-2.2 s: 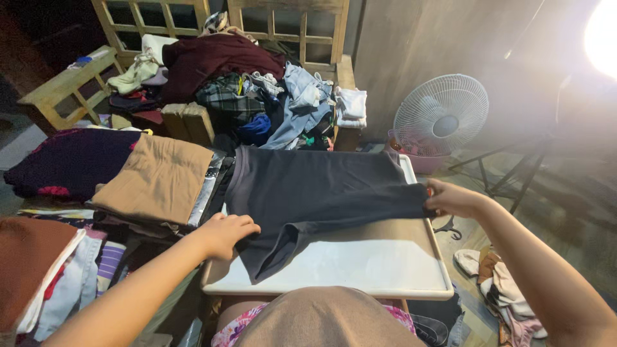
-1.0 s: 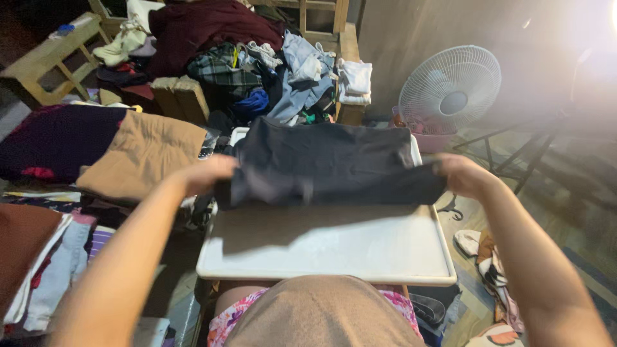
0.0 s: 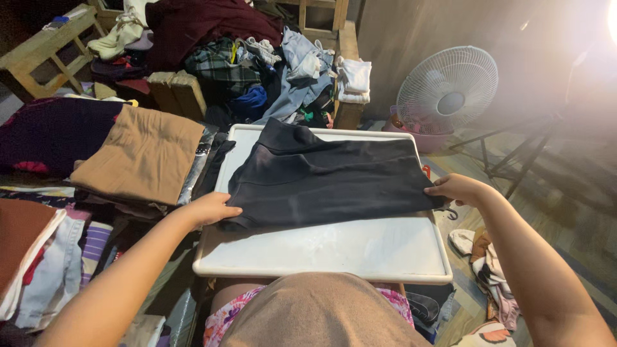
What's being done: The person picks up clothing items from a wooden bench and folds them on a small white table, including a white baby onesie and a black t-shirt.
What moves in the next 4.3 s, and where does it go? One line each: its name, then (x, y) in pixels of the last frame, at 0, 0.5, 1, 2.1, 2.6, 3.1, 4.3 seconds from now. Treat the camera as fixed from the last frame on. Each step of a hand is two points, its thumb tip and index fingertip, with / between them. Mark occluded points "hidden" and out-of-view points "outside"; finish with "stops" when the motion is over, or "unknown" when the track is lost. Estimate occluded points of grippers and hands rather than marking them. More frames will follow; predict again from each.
black t-shirt: (330, 181) (329, 177) (324, 188) (327, 177) (334, 187) (327, 187) (329, 200)
left hand: (241, 212)/(234, 208) (233, 202)/(226, 190) (257, 183)/(245, 177) (266, 198)/(268, 196) (274, 146)/(252, 142) (256, 162)/(262, 146) (250, 176)/(237, 176)
right hand: (426, 191)/(432, 196) (440, 193)/(440, 198) (367, 168)/(360, 161) (322, 207)/(315, 205) (401, 155)/(393, 145) (422, 155)/(424, 149) (325, 228)/(312, 220)

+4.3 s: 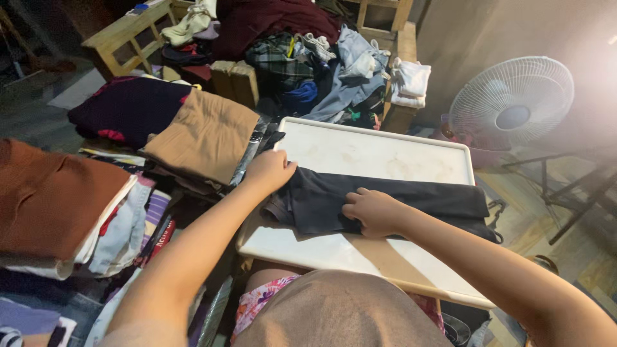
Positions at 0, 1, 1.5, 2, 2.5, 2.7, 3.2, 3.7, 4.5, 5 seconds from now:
black t-shirt: (371, 202) (370, 208) (369, 207) (373, 201) (369, 211) (369, 211) (367, 208) (375, 208) (360, 189) (345, 191)
left hand: (296, 168)/(284, 167) (311, 182)/(303, 180) (308, 173)/(303, 167) (343, 203)/(342, 180) (341, 222)/(340, 190) (341, 225)/(339, 190) (340, 225)/(337, 190) (346, 228)/(348, 193) (323, 154)/(336, 156) (316, 173)/(315, 150)
right hand: (364, 229)/(351, 219) (363, 175)/(363, 177) (359, 181)/(362, 175) (360, 200)/(353, 184) (448, 198)/(468, 182) (448, 199)/(473, 201) (446, 195)/(472, 199) (477, 193)/(471, 185) (360, 145)/(354, 134) (344, 203)/(339, 176)

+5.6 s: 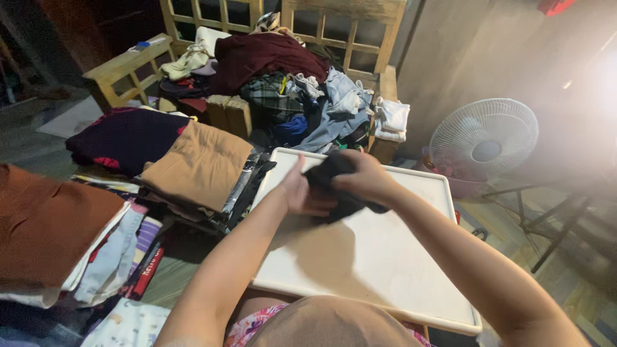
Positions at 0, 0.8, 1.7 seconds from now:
black t-shirt: (339, 188) (267, 123) (26, 206)
left hand: (305, 157)/(326, 190) (222, 81)/(258, 83) outside
right hand: (337, 187)/(332, 170) (296, 98)/(292, 81) (117, 184)/(112, 174)

